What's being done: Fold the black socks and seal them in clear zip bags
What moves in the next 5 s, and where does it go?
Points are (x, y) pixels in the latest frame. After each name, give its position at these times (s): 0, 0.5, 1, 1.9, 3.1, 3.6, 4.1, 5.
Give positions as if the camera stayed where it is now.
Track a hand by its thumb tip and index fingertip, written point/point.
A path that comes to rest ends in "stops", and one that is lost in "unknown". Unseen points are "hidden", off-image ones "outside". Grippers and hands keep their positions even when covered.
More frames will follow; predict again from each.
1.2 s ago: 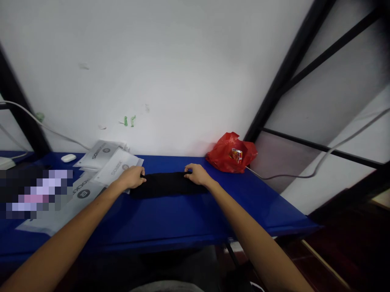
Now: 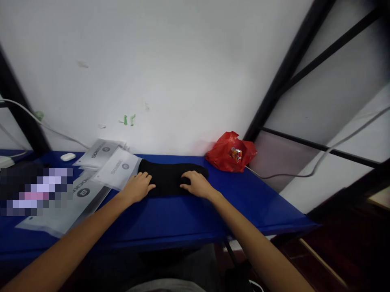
left hand: (154, 185)/(152, 181) (152, 186)/(149, 186) (160, 179)/(154, 170) (157, 179)/(151, 170) (156, 179)/(152, 171) (158, 180)/(153, 171) (160, 180)/(157, 169) (140, 206)/(141, 209)
right hand: (182, 186)/(180, 179) (193, 197)/(195, 198) (185, 175)/(187, 168) (192, 174)/(193, 170) (200, 172)/(203, 172) (191, 173)/(195, 169) (194, 170)/(194, 164) (195, 204)/(191, 204)

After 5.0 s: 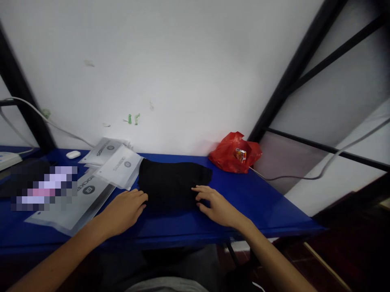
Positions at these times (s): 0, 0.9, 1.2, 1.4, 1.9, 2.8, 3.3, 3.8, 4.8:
black sock: (171, 183) (170, 183) (170, 183) (170, 183) (170, 182) (171, 186) (172, 188) (179, 189) (169, 187)
left hand: (144, 204)/(145, 208) (142, 186)/(146, 180) (152, 200)/(152, 191) (151, 201)/(152, 191) (144, 200)/(151, 190) (144, 177)/(144, 178) (151, 184)/(150, 181) (151, 191)/(146, 186) (152, 166)/(147, 166)
right hand: (199, 204)/(195, 204) (190, 183)/(189, 181) (190, 192)/(187, 185) (199, 179)/(194, 173) (192, 200)/(189, 188) (192, 178)/(192, 180) (186, 186)/(184, 176) (205, 180)/(207, 174) (199, 182)/(200, 175)

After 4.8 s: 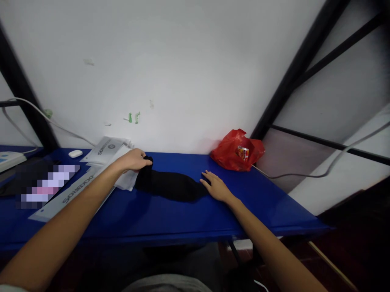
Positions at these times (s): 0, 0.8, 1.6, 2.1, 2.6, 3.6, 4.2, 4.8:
black sock: (170, 185) (178, 184) (172, 180) (181, 181) (171, 179) (171, 178) (170, 180) (185, 177)
left hand: (153, 164)/(147, 165) (169, 178)/(169, 174) (157, 177)/(149, 184) (166, 175)/(155, 176) (153, 167)/(151, 164) (167, 180)/(166, 173) (158, 178)/(156, 175) (139, 179)/(141, 180)
right hand: (200, 180)/(202, 173) (201, 174)/(200, 168) (174, 187)/(171, 179) (198, 174)/(196, 167) (200, 179)/(198, 173) (181, 186)/(176, 177) (180, 180)/(175, 173) (180, 181)/(178, 173)

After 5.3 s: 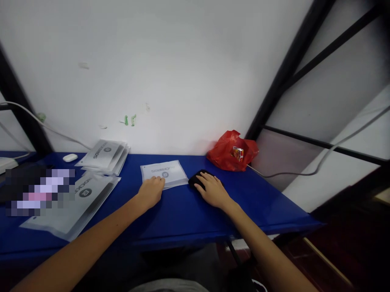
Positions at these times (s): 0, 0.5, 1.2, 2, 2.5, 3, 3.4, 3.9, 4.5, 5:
black sock: (202, 181) (207, 184) (207, 184) (200, 183) (199, 181) (198, 181) (197, 179) (184, 181) (170, 185) (167, 183)
small frosted zip bag with logo: (164, 174) (165, 173) (164, 173) (160, 172) (159, 172) (159, 172) (157, 171) (156, 170) (157, 170) (157, 164)
left hand: (158, 189)/(162, 185) (155, 177)/(158, 179) (152, 176)/(153, 178) (154, 177)/(154, 178) (154, 176)/(153, 178) (154, 176)/(154, 178) (148, 174)/(152, 175) (149, 176)/(153, 176) (157, 177)/(158, 178) (161, 178)/(163, 179)
right hand: (196, 184)/(196, 176) (167, 193)/(159, 187) (173, 186)/(168, 181) (204, 195)/(197, 181) (202, 191)/(196, 179) (204, 188)/(196, 175) (205, 185)/(194, 177) (192, 186)/(182, 173) (179, 190)/(167, 184) (172, 184)/(164, 177)

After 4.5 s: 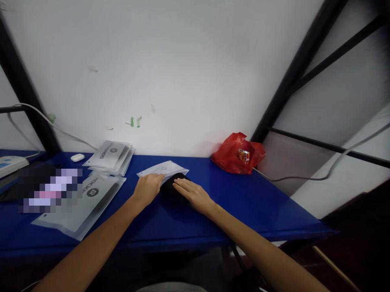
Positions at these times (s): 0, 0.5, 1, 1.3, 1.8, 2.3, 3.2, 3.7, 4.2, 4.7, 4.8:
black sock: (175, 187) (172, 185) (171, 183) (172, 180) (171, 181) (170, 183) (170, 184) (171, 183) (170, 183) hidden hidden
small frosted zip bag with logo: (163, 171) (162, 165) (161, 165) (163, 167) (170, 173) (170, 177) (170, 176) (168, 176) (167, 176) (172, 180) (174, 182)
left hand: (162, 178)/(163, 179) (166, 179)/(168, 181) (160, 176)/(163, 176) (166, 180)/(170, 181) (165, 182)/(171, 183) (161, 183)/(166, 183) (161, 184)/(166, 185) (159, 186)/(162, 190) (157, 194)/(162, 194) (155, 187)/(164, 190) (157, 184)/(164, 184)
right hand: (184, 192)/(171, 186) (177, 185)/(168, 178) (180, 183)/(168, 172) (174, 179)/(168, 175) unknown

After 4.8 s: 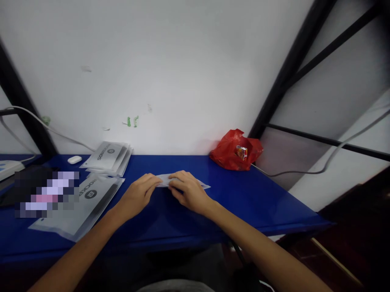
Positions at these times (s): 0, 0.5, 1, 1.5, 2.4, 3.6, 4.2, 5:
small frosted zip bag with logo: (173, 181) (169, 180) (169, 181) (158, 181) (161, 183) (164, 187) (160, 185) (116, 188)
left hand: (156, 183)/(163, 184) (150, 183)/(154, 185) (159, 189)/(163, 195) (141, 181)/(144, 186) (150, 186)/(151, 191) (151, 187)/(152, 182) (142, 185)/(140, 191) (85, 188)/(88, 190)
right hand: (171, 188)/(167, 189) (172, 185)/(168, 186) (166, 190)/(162, 192) (174, 186)/(170, 188) (176, 190)/(173, 191) (180, 179)/(179, 183) (177, 178)/(176, 182) (139, 179)/(138, 182)

